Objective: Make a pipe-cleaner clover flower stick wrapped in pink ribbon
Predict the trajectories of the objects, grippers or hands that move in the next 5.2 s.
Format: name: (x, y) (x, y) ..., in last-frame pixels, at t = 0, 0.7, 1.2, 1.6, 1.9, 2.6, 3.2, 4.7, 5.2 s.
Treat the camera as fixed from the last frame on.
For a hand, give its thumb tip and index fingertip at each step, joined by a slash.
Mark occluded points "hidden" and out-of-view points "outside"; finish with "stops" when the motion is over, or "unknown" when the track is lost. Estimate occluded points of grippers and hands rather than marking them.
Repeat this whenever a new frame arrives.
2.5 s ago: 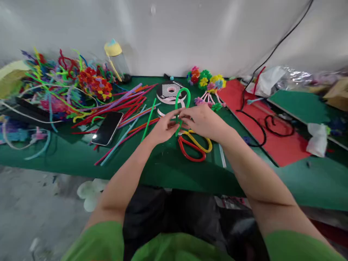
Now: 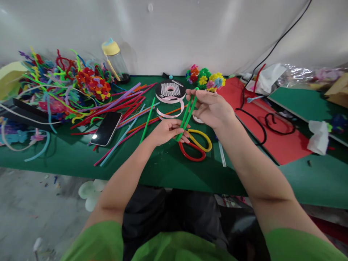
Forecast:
green pipe cleaner: (188, 115) (187, 113) (187, 114) (187, 114) (188, 113) (187, 114) (183, 114) (175, 106) (172, 103)
left hand: (187, 130)/(191, 128) (186, 130)/(190, 128) (185, 131)/(186, 137) (185, 131)/(185, 136) (183, 131)/(186, 136) (183, 132)/(184, 139) (181, 122)/(183, 128) (173, 113)/(176, 119) (170, 112)/(173, 117)
right hand: (193, 92)/(192, 92) (192, 91)/(190, 93) (191, 93)/(191, 91) (191, 93)/(193, 93) (192, 93)/(190, 91) (191, 93)/(190, 93) (185, 97)/(186, 96) (186, 146)/(191, 135) (192, 136)/(196, 138)

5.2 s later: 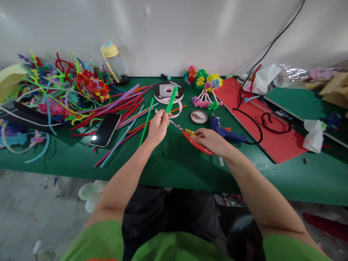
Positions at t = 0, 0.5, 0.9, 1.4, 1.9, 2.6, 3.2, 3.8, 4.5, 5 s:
green pipe cleaner: (170, 104) (168, 103) (169, 104) (169, 105) (170, 105) (182, 110) (174, 109) (173, 111) (173, 112) (174, 114)
scissors with red and yellow handles: (189, 136) (200, 129) (199, 133) (196, 136) (196, 136) (202, 133) (201, 135) (199, 136) (196, 138) (195, 139)
left hand: (168, 112)/(171, 118) (166, 112)/(168, 115) (168, 115)/(167, 115) (168, 115)/(167, 115) (168, 116)/(168, 115) (174, 121)/(175, 121) (164, 117)/(167, 118) (161, 118)/(165, 118) (170, 115)/(171, 122) (171, 116)/(173, 122)
right hand: (190, 136)/(194, 138) (190, 141)/(196, 138) (198, 132)/(194, 142) (198, 132)/(191, 147) (198, 132)/(189, 148) (202, 125)/(196, 143) (195, 131)/(197, 148) (193, 131)/(195, 148) (201, 131)/(191, 152) (195, 132)/(191, 151)

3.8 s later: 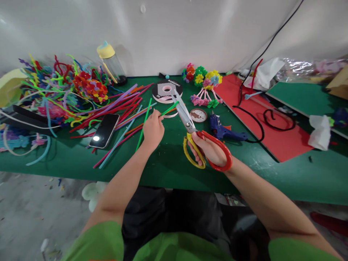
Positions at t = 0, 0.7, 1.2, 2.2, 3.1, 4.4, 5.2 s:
green pipe cleaner: (168, 110) (167, 111) (168, 113) (151, 141) stops
green pipe cleaner: (145, 123) (145, 123) (145, 123) (146, 116) (165, 119) (181, 95) (198, 113)
scissors with red and yellow handles: (196, 136) (192, 138) (191, 139) (196, 131) (183, 143) (187, 147) (187, 147)
left hand: (159, 118)/(162, 118) (167, 114)/(169, 122) (168, 116)/(170, 122) (157, 121)/(157, 118) (165, 122)/(173, 119) (164, 119)/(169, 108) (179, 135)/(194, 121)
right hand: (190, 131)/(193, 148) (198, 130)/(189, 152) (192, 131)/(189, 151) (189, 134)/(196, 142) (182, 143)/(187, 139) (201, 126)/(194, 126) (189, 134)/(190, 132)

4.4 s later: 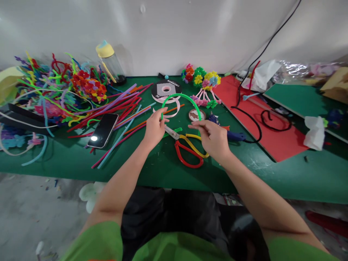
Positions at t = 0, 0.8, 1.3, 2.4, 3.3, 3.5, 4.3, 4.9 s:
green pipe cleaner: (181, 95) (198, 113) (198, 113) (197, 116) (201, 128) (200, 128) (198, 133) (198, 137)
left hand: (163, 119)/(169, 108) (179, 135)/(193, 121) (181, 135)/(195, 122) (185, 139)/(195, 125) (185, 145)/(184, 136) (185, 146)/(186, 137) (185, 149)/(190, 148) (185, 152)/(190, 157)
right hand: (200, 126)/(193, 126) (188, 134)/(190, 132) (188, 134)/(191, 131) (186, 135)/(190, 134) (216, 114)/(208, 121) (216, 114)/(203, 117) (211, 119)/(212, 119) (210, 122)/(213, 122)

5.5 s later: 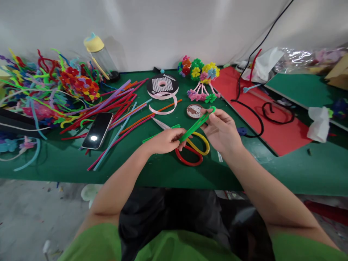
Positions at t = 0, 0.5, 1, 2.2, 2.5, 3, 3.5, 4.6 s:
green pipe cleaner: (195, 127) (192, 126) (191, 126) (175, 109) (167, 105) (164, 101) (159, 102) (168, 105)
scissors with red and yellow handles: (187, 145) (187, 145) (187, 145) (183, 142) (182, 141) (193, 127) (191, 131) (192, 131)
left hand: (180, 143)/(192, 140) (185, 132)/(184, 142) (185, 133)/(181, 143) (174, 118)/(177, 123) (167, 114)/(172, 117) (164, 112)/(170, 115) (160, 111)/(163, 112) (166, 115)/(168, 113)
right hand: (209, 116)/(213, 113) (200, 120)/(202, 116) (201, 119)/(197, 116) (181, 142)/(187, 136) (182, 147)/(186, 138) (188, 128)/(193, 132) (187, 133)/(185, 142) (206, 125)/(186, 142)

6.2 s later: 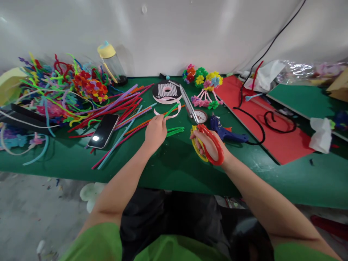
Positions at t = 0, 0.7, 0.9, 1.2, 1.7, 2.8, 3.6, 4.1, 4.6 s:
green pipe cleaner: (170, 111) (176, 112) (180, 116) (182, 120) (184, 130) (183, 132) (185, 137) (188, 134) (185, 138)
scissors with red and yellow handles: (200, 130) (185, 139) (183, 140) (182, 142) (185, 146) stops
left hand: (166, 119)/(168, 120) (171, 120)/(172, 117) (173, 122)/(175, 120) (174, 125)/(176, 124) (181, 134)/(182, 137) (185, 131)/(181, 139) (184, 138)/(187, 144) (184, 136)/(185, 135) (189, 135)/(185, 134)
right hand: (193, 128)/(193, 139) (183, 146)/(192, 145) (183, 145)/(188, 143) (187, 141)/(188, 143) (190, 138)/(186, 128) (192, 137)/(187, 132) (193, 135)/(189, 134) (191, 136)/(192, 135) (192, 135)/(195, 133)

